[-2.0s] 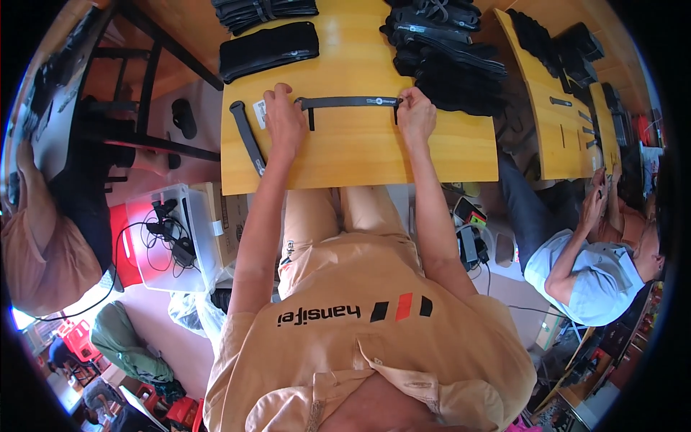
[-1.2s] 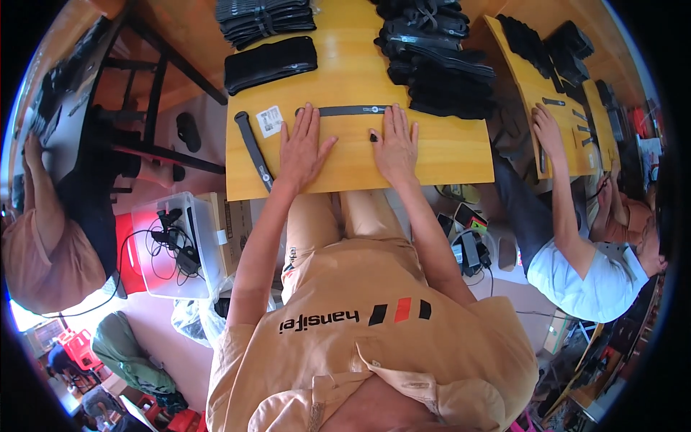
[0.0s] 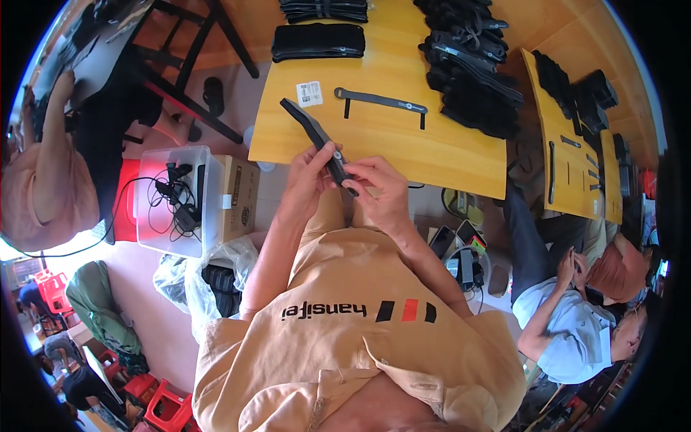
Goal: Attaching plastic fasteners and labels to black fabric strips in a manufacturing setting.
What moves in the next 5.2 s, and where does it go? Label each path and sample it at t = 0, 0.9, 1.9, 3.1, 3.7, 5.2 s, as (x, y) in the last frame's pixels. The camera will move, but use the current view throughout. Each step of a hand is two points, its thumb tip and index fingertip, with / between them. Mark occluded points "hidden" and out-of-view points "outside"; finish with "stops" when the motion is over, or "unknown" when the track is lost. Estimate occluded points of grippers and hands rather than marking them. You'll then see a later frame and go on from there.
stack of dark gray fastener straps: (320, 140) (316, 131) (319, 136) (310, 128) (311, 134) (323, 145)
left hand: (335, 146)/(333, 148) (356, 163)/(347, 157) (363, 178)/(354, 158) (352, 176)/(345, 156) (347, 179)/(346, 157) (325, 185)/(318, 198)
right hand: (348, 183)/(345, 169) (373, 186)/(369, 180) (372, 182)/(371, 176) (365, 181)/(364, 175) (358, 180)/(358, 174) (340, 190)/(336, 188)

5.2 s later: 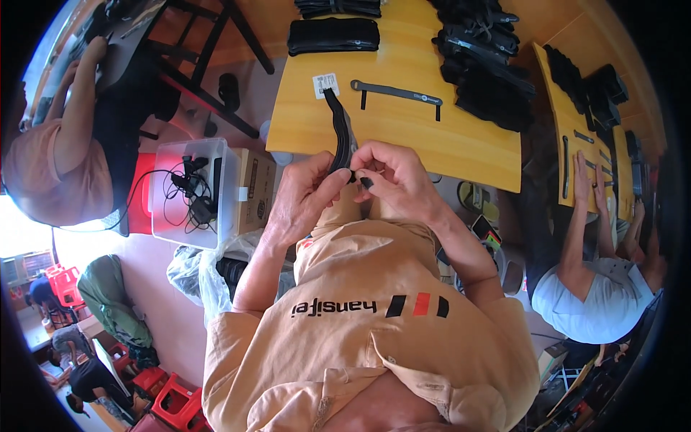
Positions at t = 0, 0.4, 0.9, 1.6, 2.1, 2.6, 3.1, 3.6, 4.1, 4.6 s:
stack of dark gray fastener straps: (342, 132) (359, 156) (378, 147) (390, 151) (397, 162) (381, 145) (407, 152) (302, 137) (308, 111) (305, 106)
dark gray strap with white logo: hidden hidden hidden hidden (417, 161) (387, 136) (422, 140) (519, 69) (478, 135) (412, 159)
left hand: (345, 170)/(337, 183) (355, 184)/(346, 200) (387, 178)/(369, 189) (389, 167)/(382, 195) (380, 178)/(371, 207) (371, 158)/(367, 183) (392, 173)/(380, 204) (294, 172)/(308, 193) (313, 144)/(301, 134) (380, 144)/(369, 115)
right hand: (359, 176)/(356, 173) (360, 202)/(379, 191) (393, 187)/(403, 188) (411, 162)/(421, 187) (447, 144)/(446, 162) (377, 188)/(395, 157) (427, 126)/(425, 134) (547, 48)/(532, 56) (515, 132)/(508, 132) (442, 154)/(431, 149)

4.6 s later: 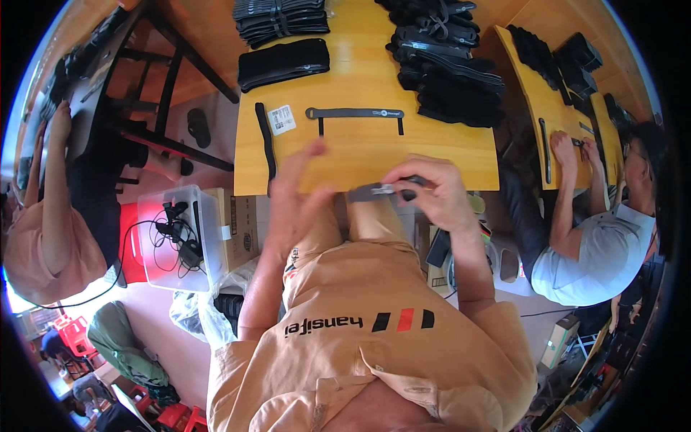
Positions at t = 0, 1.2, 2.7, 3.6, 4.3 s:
dark gray strap with white logo: (373, 191) (358, 122) stops
left hand: (337, 181)/(322, 152) (311, 129)/(311, 131) (310, 120)/(306, 119) (310, 118)/(306, 118) (307, 115)/(298, 111)
right hand: (404, 179)/(390, 177) (405, 128)/(403, 122) (405, 124)/(408, 121) stops

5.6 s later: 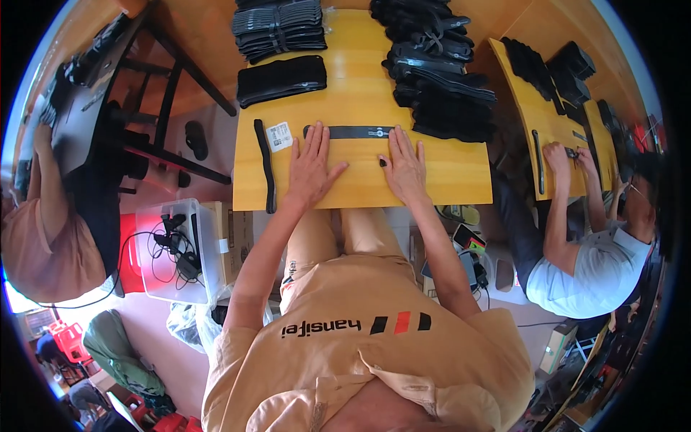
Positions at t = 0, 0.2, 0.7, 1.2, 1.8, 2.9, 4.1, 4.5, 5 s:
stack of dark gray fastener straps: (266, 162) (266, 162) (259, 177) (291, 189) (281, 184) (289, 184) (299, 184) stops
left hand: (344, 163)/(325, 128) (338, 158)/(317, 127) (269, 190)/(271, 191) (303, 207)/(313, 206) (324, 211)/(320, 203) (333, 213)/(328, 202) (335, 217)/(331, 208) (332, 217)/(331, 201) (333, 221)/(331, 219)
right hand: (383, 156)/(395, 130) (387, 157)/(395, 131) (357, 202)/(354, 195) (321, 233)/(317, 224) (343, 221)/(338, 215) (351, 216)/(347, 212) (354, 218)/(348, 215) (352, 221)/(348, 215) (343, 220)/(341, 217)

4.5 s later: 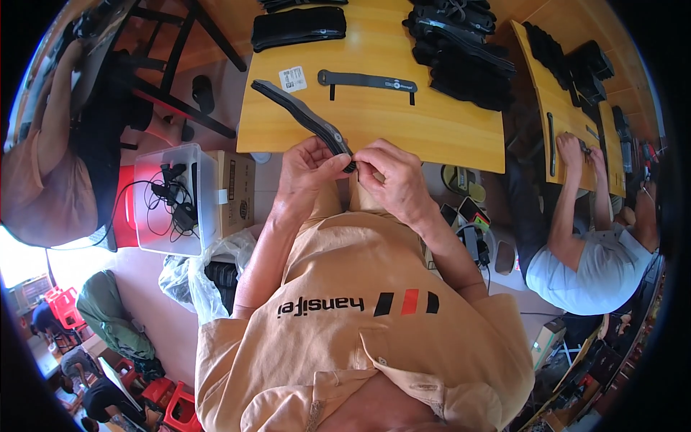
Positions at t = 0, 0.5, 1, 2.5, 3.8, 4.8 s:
stack of dark gray fastener straps: (309, 119) (308, 119) (331, 131) (346, 144) (356, 172) (288, 98)
dark gray strap with white logo: hidden hidden hidden (360, 172) (396, 148) (486, 132)
left hand: (343, 157)/(343, 142) (344, 161)/(341, 161) (342, 195)/(345, 194) (348, 154)/(355, 177) (333, 218)/(330, 226) (295, 122)/(277, 114)
right hand: (364, 163)/(361, 155) (355, 161)/(354, 157) (352, 189)/(352, 190) (377, 168)/(392, 181) (446, 123)/(435, 128) (525, 149)/(514, 135)

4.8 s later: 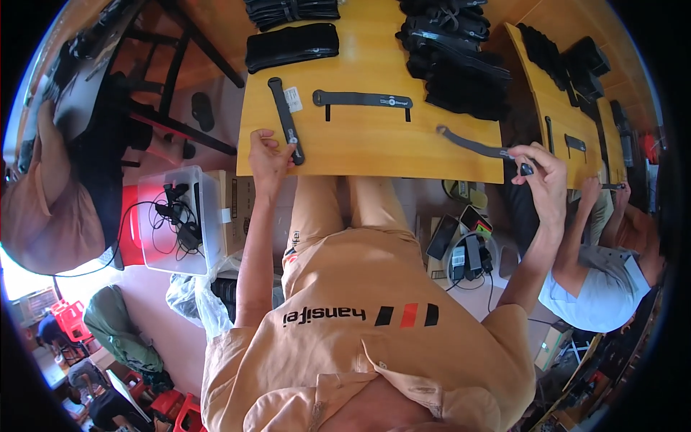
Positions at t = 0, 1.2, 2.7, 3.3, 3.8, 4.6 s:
dark gray strap with white logo: (483, 149) (367, 123) (365, 109) stops
left hand: (294, 143)/(276, 135) (327, 122)/(325, 126) (320, 109)/(314, 110) (319, 109)/(314, 110) (319, 108)/(313, 110) (320, 107)/(311, 102)
right hand: (523, 164)/(511, 151) (418, 132)/(415, 128) (415, 119)/(414, 111) (415, 118)/(413, 112) (414, 116)/(414, 112) (413, 112)/(413, 111)

